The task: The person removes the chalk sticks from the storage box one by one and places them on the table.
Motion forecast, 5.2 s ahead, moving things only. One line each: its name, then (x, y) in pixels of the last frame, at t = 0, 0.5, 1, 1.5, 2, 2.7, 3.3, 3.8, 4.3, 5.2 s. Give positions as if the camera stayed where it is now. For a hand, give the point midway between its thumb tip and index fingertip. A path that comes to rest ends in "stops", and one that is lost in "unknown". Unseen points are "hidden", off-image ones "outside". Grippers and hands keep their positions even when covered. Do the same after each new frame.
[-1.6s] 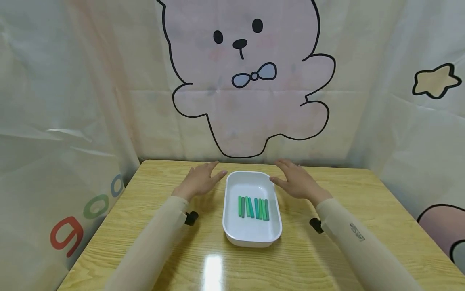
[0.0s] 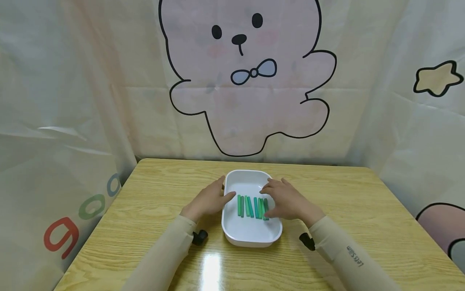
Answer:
dark green chalk stick: (267, 208) (267, 208) (267, 208) (266, 209) (266, 209) (265, 205) (264, 199) (268, 195) (273, 191) (284, 189)
right hand: (266, 207) (266, 211) (267, 211) (267, 212) (267, 212) (266, 207) (266, 201) (270, 196) (275, 191) (286, 189)

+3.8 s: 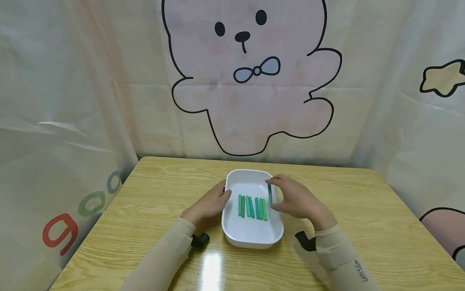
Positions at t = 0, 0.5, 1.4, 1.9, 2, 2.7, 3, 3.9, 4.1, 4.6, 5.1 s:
dark green chalk stick: (270, 195) (276, 190) (287, 188) (287, 192) (286, 193) (285, 199) stops
right hand: (272, 195) (278, 190) (288, 189) (289, 192) (289, 193) (286, 199) (286, 200) (286, 202) (286, 202) (287, 200) (287, 190)

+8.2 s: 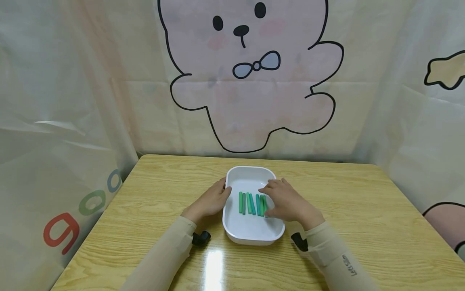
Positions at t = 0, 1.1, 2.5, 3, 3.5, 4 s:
light green chalk stick: (265, 205) (266, 205) (268, 197) (271, 194) (276, 190) (282, 188)
right hand: (265, 204) (266, 208) (270, 198) (273, 195) (277, 190) (283, 188)

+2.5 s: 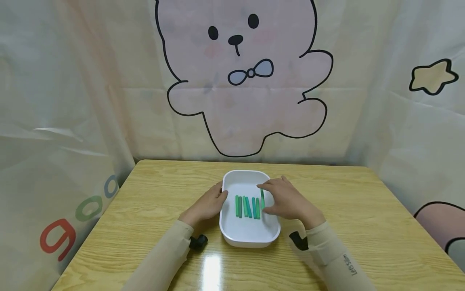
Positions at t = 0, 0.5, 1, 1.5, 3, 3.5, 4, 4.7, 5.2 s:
light green chalk stick: (263, 199) (266, 196) (270, 192) (276, 190) (285, 192) (286, 194) (287, 196) stops
right hand: (265, 200) (268, 197) (272, 192) (277, 190) (286, 192) (288, 194) (288, 196) (288, 198) (288, 200)

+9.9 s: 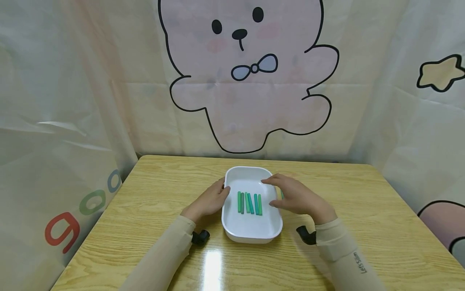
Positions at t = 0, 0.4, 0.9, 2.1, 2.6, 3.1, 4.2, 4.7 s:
right hand: (269, 194) (266, 197) (263, 200) stops

